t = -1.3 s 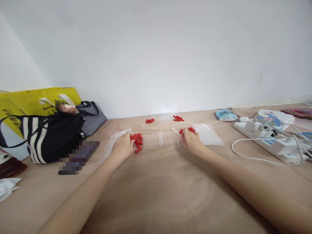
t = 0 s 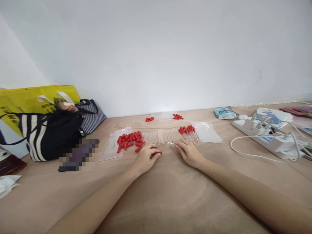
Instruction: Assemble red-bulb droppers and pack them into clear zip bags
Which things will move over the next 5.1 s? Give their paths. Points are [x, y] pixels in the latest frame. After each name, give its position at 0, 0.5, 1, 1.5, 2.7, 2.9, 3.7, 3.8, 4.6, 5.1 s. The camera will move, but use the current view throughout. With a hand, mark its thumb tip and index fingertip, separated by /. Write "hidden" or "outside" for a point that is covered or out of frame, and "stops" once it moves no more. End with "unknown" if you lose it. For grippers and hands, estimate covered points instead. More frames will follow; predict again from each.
red rubber bulb: [157, 153] [160, 149] [159, 149] [159, 153] [189, 123] [191, 128] hidden hidden [191, 129] [191, 129]
clear glass dropper tube: [174, 144] [168, 149] [167, 151] [167, 153] [194, 129] [194, 134] hidden hidden [196, 137] [196, 137]
red rubber bulb: [138, 149] [138, 149] [138, 149] [138, 149] [139, 145] [139, 147] [150, 151] [150, 151] [152, 151] [152, 154]
clear glass dropper tube: hidden hidden hidden hidden hidden hidden [177, 137] [175, 135] [164, 151] [162, 154]
left hand: [160, 154]/[161, 154] [160, 151]/[163, 151] [161, 151]/[163, 153] [162, 155]/[162, 158] [143, 148]/[142, 144] [143, 149]/[142, 146] [152, 151]/[155, 152] [152, 151]/[154, 152] [157, 152]/[160, 153] [157, 154]/[158, 158]
right hand: [178, 148]/[173, 146] [174, 151]/[168, 151] [171, 155]/[167, 156] [172, 153]/[168, 156] [194, 130]/[193, 127] [194, 135]/[194, 132] [176, 135]/[179, 137] [176, 134]/[179, 137] [168, 153]/[167, 153] [167, 156]/[166, 158]

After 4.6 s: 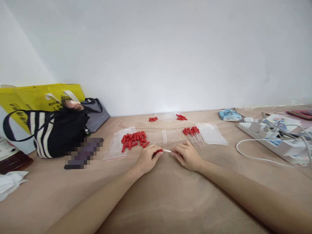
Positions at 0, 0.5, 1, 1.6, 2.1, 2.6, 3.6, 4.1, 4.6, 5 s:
red rubber bulb: [159, 151] [159, 154] [161, 157] [160, 158] [160, 154] [162, 152] [185, 131] stops
clear glass dropper tube: [169, 151] [167, 154] [169, 157] [168, 158] [169, 154] [172, 154] [189, 137] hidden hidden hidden
red rubber bulb: [146, 145] [146, 145] [146, 145] [146, 145] [146, 145] [146, 145] [146, 145] [146, 143] [147, 142] [159, 150]
clear glass dropper tube: hidden hidden hidden hidden hidden hidden hidden [179, 137] [179, 136] [176, 143]
left hand: [162, 152]/[164, 153] [162, 154]/[163, 158] [164, 158]/[164, 162] [165, 159]/[165, 163] [163, 158]/[164, 155] [162, 158]/[161, 149] [160, 157]/[159, 154] [148, 143]/[147, 143] [148, 142]/[148, 143] [160, 152]/[162, 150]
right hand: [174, 154]/[172, 154] [173, 157]/[171, 158] [175, 156]/[174, 159] [171, 157]/[169, 160] [173, 154]/[171, 157] [175, 154]/[174, 154] [184, 135]/[186, 138] [182, 136]/[182, 136] [180, 134]/[181, 136] [182, 144]/[180, 146]

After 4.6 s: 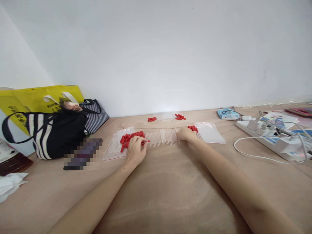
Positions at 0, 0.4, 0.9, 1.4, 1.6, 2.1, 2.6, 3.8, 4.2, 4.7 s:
red rubber bulb: [145, 142] [157, 150] [158, 148] [158, 149] [158, 151] [159, 158] [159, 159] [194, 124] [193, 127] [196, 127]
clear glass dropper tube: [178, 136] [174, 143] [168, 148] [167, 151] [166, 152] [168, 157] [168, 159] [199, 130] [197, 134] [199, 134]
left hand: [147, 142]/[147, 143] [158, 152]/[161, 149] [159, 150]/[161, 150] [162, 150]/[163, 151] [162, 152]/[162, 154] [164, 159]/[163, 161] [165, 160]/[163, 162] [157, 154]/[158, 153] stops
right hand: [179, 134]/[180, 135] [180, 144]/[178, 145] [174, 151]/[170, 150] [173, 155]/[168, 153] [173, 156]/[168, 155] [174, 157]/[170, 158] [170, 158]/[169, 160] [198, 129]/[198, 128] [195, 134]/[194, 131] [195, 135]/[194, 133]

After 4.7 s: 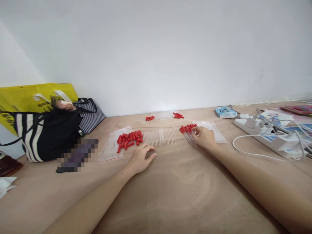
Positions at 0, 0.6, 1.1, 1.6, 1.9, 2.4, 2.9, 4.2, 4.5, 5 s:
red rubber bulb: hidden hidden [138, 141] [156, 153] [155, 153] [156, 153] [156, 149] [159, 156] [159, 157] [161, 151]
clear glass dropper tube: hidden [175, 134] [176, 127] [173, 148] [176, 139] [180, 135] [169, 148] [167, 156] [167, 157] [169, 151]
left hand: [155, 154]/[156, 152] [149, 150]/[150, 147] [139, 140]/[137, 142] [152, 156]/[153, 154] [157, 157]/[158, 154] [156, 155]/[157, 153] [156, 151]/[158, 150] [163, 157]/[163, 160] [163, 159]/[163, 161] [159, 153]/[161, 146]
right hand: [194, 134]/[192, 132] [175, 131]/[175, 130] [175, 129]/[174, 126] [176, 152]/[173, 151] [179, 141]/[178, 142] [180, 136]/[181, 138] [173, 152]/[171, 152] [171, 156]/[169, 158] [169, 157]/[168, 158] [173, 153]/[172, 154]

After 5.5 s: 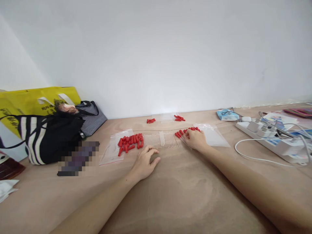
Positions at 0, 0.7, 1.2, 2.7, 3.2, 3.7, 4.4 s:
red rubber bulb: hidden hidden [137, 145] [158, 155] [160, 156] [160, 161] [161, 160]
clear glass dropper tube: hidden hidden [175, 139] [169, 157] [167, 157] [167, 161] [167, 160]
left hand: [158, 158]/[160, 155] [158, 158]/[160, 156] [141, 146]/[139, 145] [161, 157]/[162, 154] [162, 156]/[163, 160] [163, 162]/[163, 166] [164, 161]/[164, 164]
right hand: [185, 135]/[187, 138] [182, 133]/[186, 133] [178, 137]/[178, 139] [174, 159]/[170, 159] [172, 161]/[169, 161] [172, 161]/[170, 163] [169, 162]/[167, 162]

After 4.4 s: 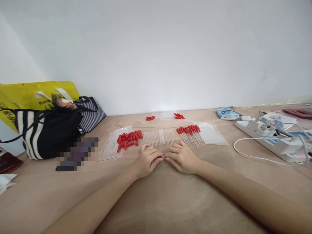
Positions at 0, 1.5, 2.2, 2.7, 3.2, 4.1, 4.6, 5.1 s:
red rubber bulb: hidden [137, 142] [154, 151] [159, 153] [160, 150] [157, 154] [160, 157] [161, 158]
clear glass dropper tube: hidden [172, 136] [174, 135] [171, 146] [169, 152] [166, 155] [167, 157] [166, 157]
left hand: [162, 158]/[162, 161] [141, 143]/[138, 144] [152, 152]/[150, 153] [161, 155]/[161, 155] [161, 152]/[162, 152] [161, 154]/[162, 157] [162, 157]/[163, 160] [163, 158]/[162, 160]
right hand: [167, 159]/[165, 159] [173, 135]/[175, 135] [174, 132]/[176, 134] [176, 150]/[172, 149] [172, 155]/[168, 154] [172, 157]/[167, 157] stops

